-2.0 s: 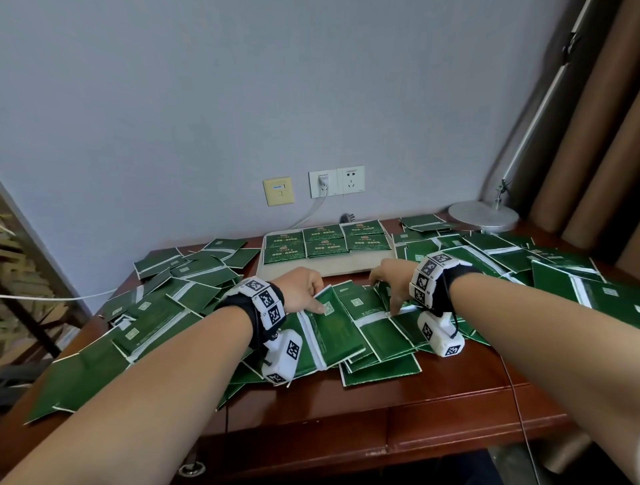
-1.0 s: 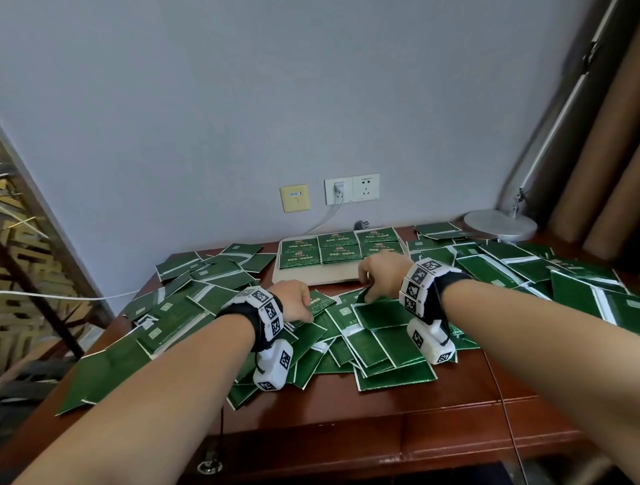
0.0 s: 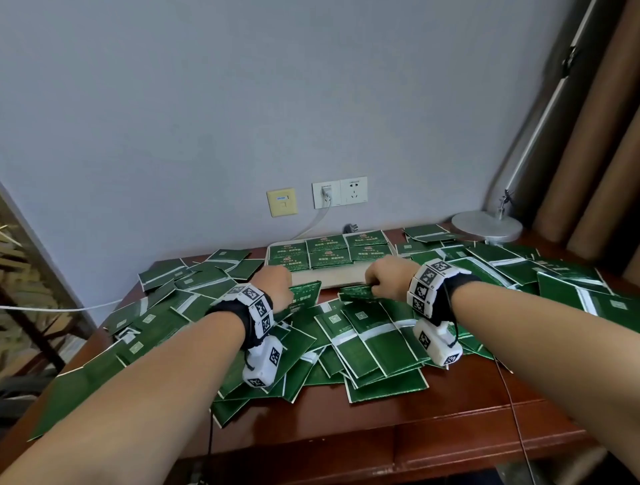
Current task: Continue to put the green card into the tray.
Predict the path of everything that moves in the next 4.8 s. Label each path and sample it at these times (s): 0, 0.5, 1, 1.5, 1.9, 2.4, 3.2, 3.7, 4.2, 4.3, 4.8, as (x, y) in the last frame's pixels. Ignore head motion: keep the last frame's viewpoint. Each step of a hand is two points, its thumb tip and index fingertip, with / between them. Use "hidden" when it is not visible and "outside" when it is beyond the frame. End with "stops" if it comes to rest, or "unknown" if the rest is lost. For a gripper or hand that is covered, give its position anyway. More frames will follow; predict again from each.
green card packet: (302, 296) (294, 271) (299, 277) (298, 278) (290, 277) stops
green card packet: (357, 293) (334, 263) (326, 274) (326, 275) (338, 274) stops
green card packet: (380, 335) (380, 335) (380, 335) (380, 335) (380, 335) (380, 335) (381, 334) (316, 312) (319, 323) (322, 322) (323, 319)
green card packet: (408, 328) (408, 328) (408, 328) (408, 328) (408, 328) (408, 328) (418, 325) (378, 302) (365, 314) (362, 314) (358, 310)
left hand: (286, 294)/(284, 294) (273, 265)/(282, 263) (281, 284)/(286, 282) (283, 285)/(282, 288) (290, 271)/(292, 266) (345, 307)/(340, 295) (365, 318)/(353, 304) (295, 286)/(294, 287) (312, 334)/(309, 320) stops
right hand: (375, 287)/(372, 291) (350, 255)/(347, 261) (343, 276)/(336, 276) (345, 273)/(334, 275) (345, 265)/(339, 262) (404, 297)/(388, 283) (404, 310)/(394, 295) (373, 276)/(367, 273) (362, 321)/(357, 303) (369, 328)/(361, 307) (374, 319)/(367, 310)

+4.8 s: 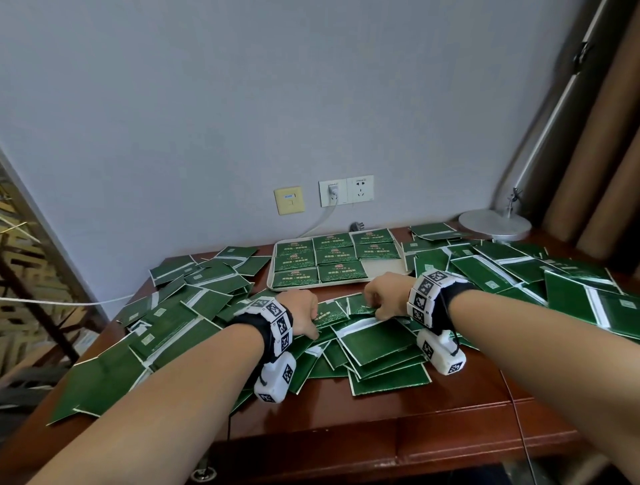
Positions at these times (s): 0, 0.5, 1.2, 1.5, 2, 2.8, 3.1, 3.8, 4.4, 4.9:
green card packet: (328, 314) (320, 281) (346, 265) (350, 266) (351, 266) (339, 269) stops
green card packet: (362, 305) (375, 264) (369, 248) (369, 254) (372, 258) (379, 259) stops
green card packet: hidden (319, 317) (319, 317) (319, 317) (319, 317) (319, 317) (319, 317) (327, 321) (340, 319) (347, 304)
green card packet: (375, 339) (375, 339) (375, 339) (375, 339) (375, 339) (375, 339) (375, 339) (376, 310) (382, 316) (384, 318)
left hand: (317, 334)/(314, 316) (305, 279)/(305, 280) (326, 259)/(327, 262) (335, 270)/(341, 267) (339, 274)/(340, 271) (320, 294)/(324, 281) (296, 320)/(301, 305) (313, 310)/(318, 299) (345, 302)/(354, 284) (349, 295)/(355, 282)
right hand: (378, 314)/(371, 306) (383, 258)/(378, 261) (380, 254)/(374, 253) (384, 260)/(372, 260) (385, 268)/(383, 267) (372, 290)/(367, 274) (359, 314)/(347, 291) (379, 291)/(370, 283) (384, 319)/(379, 302) (388, 321)/(379, 298)

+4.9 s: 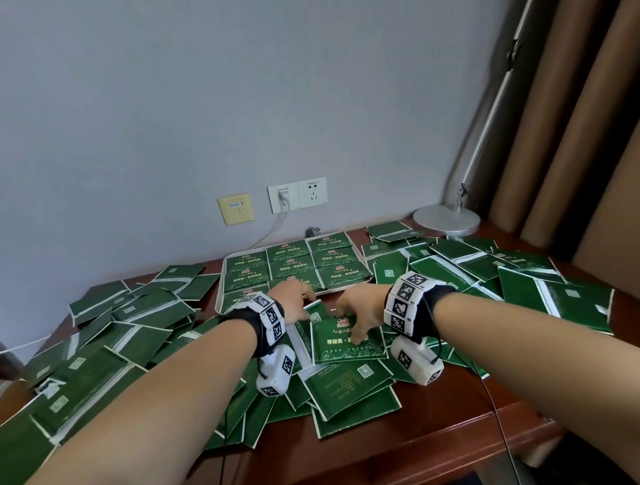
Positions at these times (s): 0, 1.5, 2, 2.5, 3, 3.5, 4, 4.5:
green card packet: (308, 322) (308, 327) (311, 328) (295, 305) (249, 284) (258, 289) (260, 290) hidden
green card packet: (347, 338) (364, 321) (357, 322) (345, 292) (327, 270) (334, 275) (338, 274) (345, 270)
left hand: (309, 315)/(314, 297) (301, 343)/(294, 332) (304, 349)/(297, 330) (283, 325)/(281, 310) (239, 303)/(241, 285) (245, 304)/(251, 290) (250, 297)/(255, 286) (280, 301)/(283, 286)
right hand: (352, 342)/(340, 315) (364, 321)/(357, 297) (368, 342)/(357, 312) (362, 309)/(353, 291) (344, 274)/(330, 263) (353, 277)/(337, 269) (341, 269)/(330, 261) (368, 276)/(359, 263)

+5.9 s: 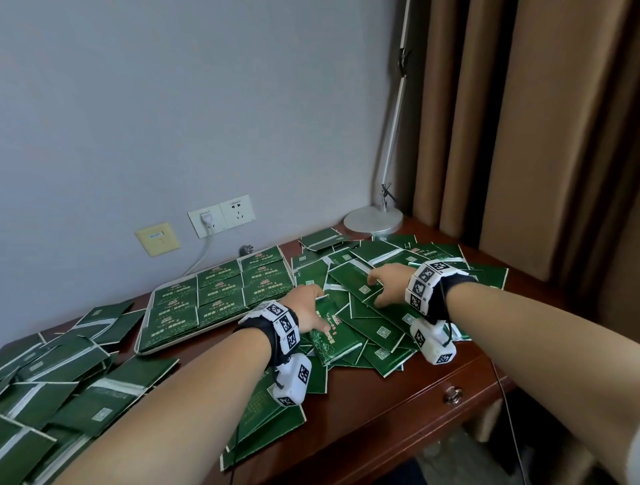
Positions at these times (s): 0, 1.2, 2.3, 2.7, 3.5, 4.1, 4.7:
green card packet: (333, 335) (303, 327) (284, 338) (278, 343) (167, 299) (170, 302) (177, 302)
green card packet: (358, 280) (353, 279) (359, 312) (352, 315) (255, 269) (254, 271) (256, 277)
left hand: (329, 328)/(321, 290) (296, 315)/(293, 290) (271, 326)/(274, 300) (258, 329)/(268, 313) (148, 304)/(149, 295) (153, 309)/(157, 310) (181, 307)/(184, 303)
right hand: (375, 301)/(370, 280) (369, 300)/(372, 286) (345, 318)/(344, 282) (348, 312)/(334, 281) (265, 254)/(259, 255) (266, 264)/(266, 264) (250, 282)/(256, 279)

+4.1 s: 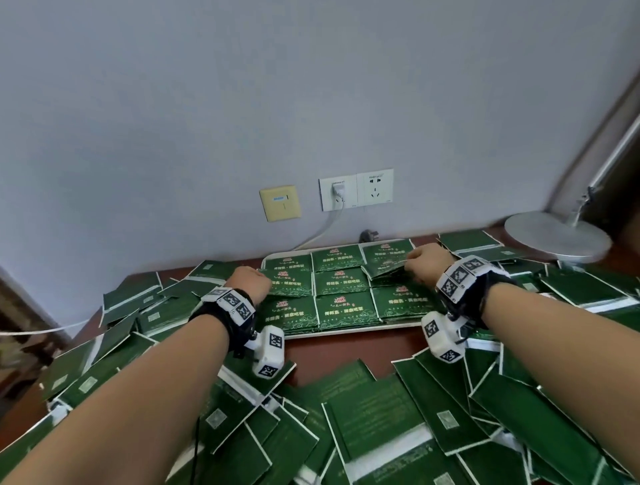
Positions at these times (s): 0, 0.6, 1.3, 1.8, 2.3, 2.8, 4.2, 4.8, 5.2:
green card packet: (390, 440) (390, 440) (390, 440) (390, 440) (394, 440) (373, 394) (356, 420) (359, 420) (349, 408)
green card packet: hidden hidden hidden (543, 369) (535, 363) (524, 360) (485, 366) (489, 355) (493, 359)
left hand: (267, 285)/(270, 288) (299, 293)/(299, 287) (348, 329)/(347, 309) (394, 416)/(386, 377) (398, 434)/(384, 378) (379, 415)/(370, 350) (355, 417)/(347, 386) (365, 445)/(345, 388) (326, 403)/(345, 382)
right hand: (407, 266)/(404, 264) (384, 286)/(386, 280) (445, 312)/(441, 294) (544, 399)/(522, 358) (535, 420)/(533, 351) (514, 371)/(523, 349) (505, 361)/(498, 327) (500, 351)/(499, 329) (515, 342)/(479, 312)

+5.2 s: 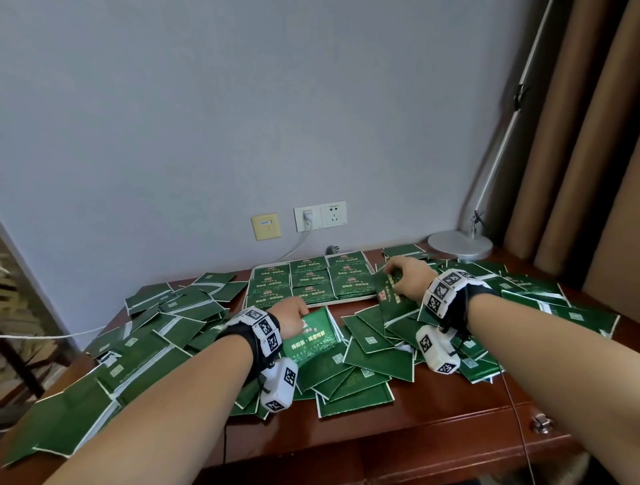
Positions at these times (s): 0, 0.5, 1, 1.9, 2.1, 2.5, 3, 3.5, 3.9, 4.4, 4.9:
green card packet: (311, 336) (273, 305) (270, 277) (276, 269) (279, 268) (280, 267) (280, 267) (272, 269) stops
green card packet: (393, 298) (344, 276) (338, 258) (342, 256) (336, 259) stops
left hand: (296, 328)/(308, 319) (257, 291)/(268, 288) (273, 300)/(262, 275) (274, 279)/(275, 267) (280, 272)/(281, 270) (280, 272)/(278, 270) (280, 273)/(277, 270) (279, 266)/(278, 264) (264, 295)/(266, 287) (236, 329)/(240, 316) (238, 332)/(235, 314)
right hand: (403, 286)/(385, 273) (355, 271)/(354, 265) (344, 251)/(349, 250) (353, 251)/(351, 249) (341, 262)/(342, 257) (335, 261)/(338, 259) (338, 261)/(338, 261) (332, 254)/(333, 247) (321, 284)/(320, 272) (313, 327)/(311, 309) (315, 330)/(308, 314)

